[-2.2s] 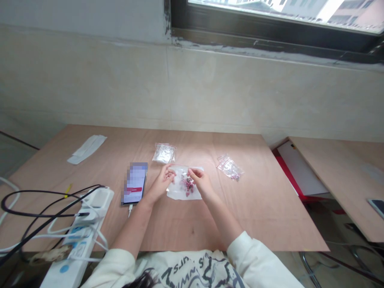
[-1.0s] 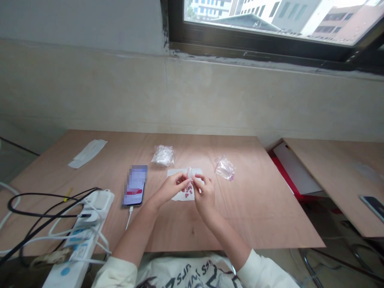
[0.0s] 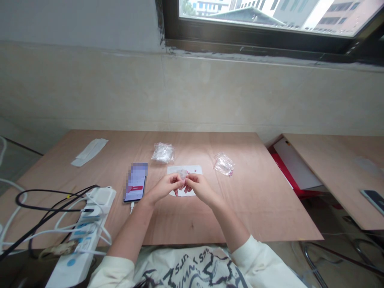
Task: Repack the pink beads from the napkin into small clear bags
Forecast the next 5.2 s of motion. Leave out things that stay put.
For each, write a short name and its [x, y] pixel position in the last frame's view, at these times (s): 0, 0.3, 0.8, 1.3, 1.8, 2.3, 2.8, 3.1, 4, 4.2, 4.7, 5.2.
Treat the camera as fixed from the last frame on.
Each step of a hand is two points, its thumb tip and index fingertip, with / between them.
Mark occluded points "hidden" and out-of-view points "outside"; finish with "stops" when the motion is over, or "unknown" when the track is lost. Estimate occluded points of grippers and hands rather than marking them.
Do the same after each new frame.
small clear zip bag: [183, 176] [184, 179] [183, 186] [179, 182] [184, 190] [179, 182] [175, 182] [174, 180] [177, 178] [180, 178] [185, 184] [187, 185]
left hand: [186, 184]/[182, 187] [188, 186]/[183, 189] [183, 188]/[178, 191] [179, 186]/[183, 175] [182, 192]/[192, 181] [172, 181]/[171, 186] [168, 180]/[168, 184] [169, 181]/[167, 182] [172, 176]/[170, 177] [171, 185]/[170, 186] [180, 178]/[180, 172] [181, 180]/[181, 182]
right hand: [186, 182]/[185, 186] [183, 181]/[185, 187] [185, 188]/[183, 191] [183, 185]/[184, 192] [182, 191]/[178, 186] [182, 181]/[184, 181] [181, 183]/[184, 187] [183, 182]/[183, 186] [185, 181]/[183, 185] [188, 178]/[187, 181] [195, 182]/[188, 183] [196, 179]/[196, 171]

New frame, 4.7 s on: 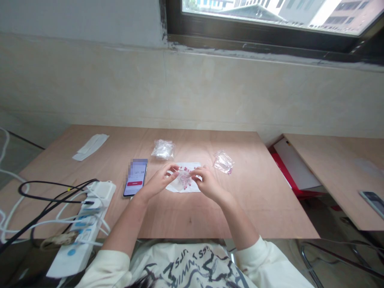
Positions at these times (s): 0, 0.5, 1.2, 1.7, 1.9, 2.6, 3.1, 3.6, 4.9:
small clear zip bag: [184, 179] [185, 180] [182, 182] [181, 189] [183, 189] [184, 182] [182, 183] [183, 186] [182, 188]
left hand: [179, 173]/[180, 168] [180, 175]/[180, 178] [181, 172]/[181, 176] [182, 176]/[181, 181] [184, 177]/[183, 183] [179, 174]/[180, 175] [182, 175]/[182, 178] [179, 178]/[179, 180] [182, 177]/[178, 184]
right hand: [193, 178]/[187, 179] [195, 175]/[195, 167] [191, 170]/[191, 173] [185, 176]/[188, 177] [185, 178]/[187, 179] [187, 175]/[188, 174] [185, 175]/[186, 176] [187, 176]/[192, 180] [186, 175]/[186, 179]

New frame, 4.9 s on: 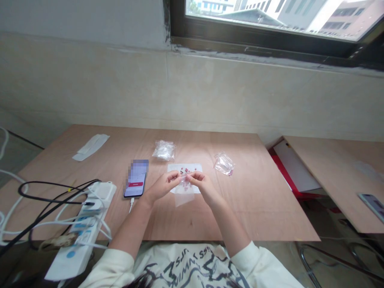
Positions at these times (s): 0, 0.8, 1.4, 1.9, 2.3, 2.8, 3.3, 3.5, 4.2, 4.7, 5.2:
small clear zip bag: [184, 190] [185, 183] [185, 189] [185, 191] [185, 187] [166, 148] hidden hidden hidden hidden hidden
small clear zip bag: [224, 164] [224, 164] [224, 164] [224, 164] [224, 164] [222, 158] [224, 164] [195, 176] [176, 195] [177, 186] [181, 190]
left hand: [184, 178]/[180, 185] [178, 175]/[178, 179] [183, 179]/[183, 183] [182, 184]/[184, 187] [180, 181]/[183, 179] [162, 149]/[161, 142] [170, 160]/[173, 159] [189, 182]/[191, 179] [182, 193]/[176, 194] [182, 188]/[177, 189] [182, 190]/[183, 192]
right hand: [188, 177]/[188, 180] [189, 175]/[191, 177] [185, 177]/[188, 179] [187, 182]/[189, 184] [189, 177]/[191, 181] [218, 164]/[222, 161] [224, 168]/[221, 166] [202, 179]/[198, 175] [179, 188]/[181, 193] [177, 183]/[178, 191] [180, 185]/[185, 190]

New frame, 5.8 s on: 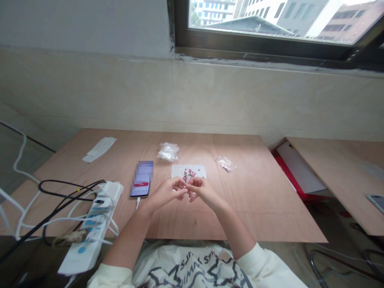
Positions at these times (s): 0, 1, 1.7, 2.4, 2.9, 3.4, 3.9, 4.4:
small clear zip bag: [185, 189] [184, 187] [187, 188] [183, 178] [179, 179] [180, 176] stops
left hand: [188, 191]/[188, 190] [186, 187]/[184, 188] [187, 193]/[187, 196] [177, 178]/[176, 181] [174, 183]/[173, 182] [174, 178]/[173, 178] [178, 174]/[176, 173] [178, 173]/[176, 172]
right hand: [185, 185]/[189, 188] [183, 183]/[188, 186] [186, 185]/[183, 180] [190, 174]/[194, 176] [187, 180]/[189, 183] [186, 178]/[188, 182] [186, 177]/[189, 181] [187, 177]/[188, 177]

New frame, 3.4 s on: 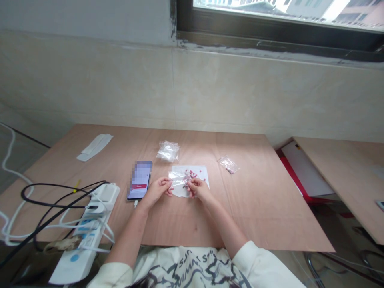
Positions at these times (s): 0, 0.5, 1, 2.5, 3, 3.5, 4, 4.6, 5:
small clear zip bag: [180, 182] [182, 181] [181, 181] [187, 195] [188, 205] [189, 203] [190, 194] [190, 197] [190, 199]
left hand: [174, 182]/[172, 182] [178, 178]/[176, 177] [178, 178]/[176, 176] [184, 184]/[183, 186] [188, 190]/[187, 194] [183, 189]/[182, 192] [182, 183]/[182, 185] [188, 187]/[188, 190] [189, 187]/[188, 190]
right hand: [187, 182]/[189, 185] [187, 181]/[189, 185] [188, 182]/[189, 180] [192, 182]/[194, 186] [189, 189]/[191, 191] [193, 187]/[195, 191] [195, 181]/[196, 185] [189, 186]/[190, 186] [188, 187]/[192, 188]

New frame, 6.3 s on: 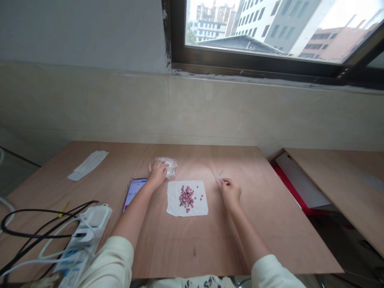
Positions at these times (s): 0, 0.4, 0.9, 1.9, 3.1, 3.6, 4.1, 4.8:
small clear zip bag: [219, 178] [203, 183] [185, 204] [182, 204] [181, 210] [182, 214] [184, 210] [175, 199]
left hand: [165, 169]/[170, 167] [169, 168]/[170, 164] [184, 203]/[181, 206] [186, 206]/[185, 208] [175, 203]/[171, 208] [176, 209]/[182, 195] [175, 204]/[177, 199] [168, 197]/[167, 199]
right hand: [223, 180]/[221, 181] [206, 186]/[204, 186] [190, 204]/[185, 203] [181, 198]/[189, 204] [188, 206]/[192, 210] [188, 214]/[190, 216] [185, 211]/[179, 208] [184, 201]/[186, 204]

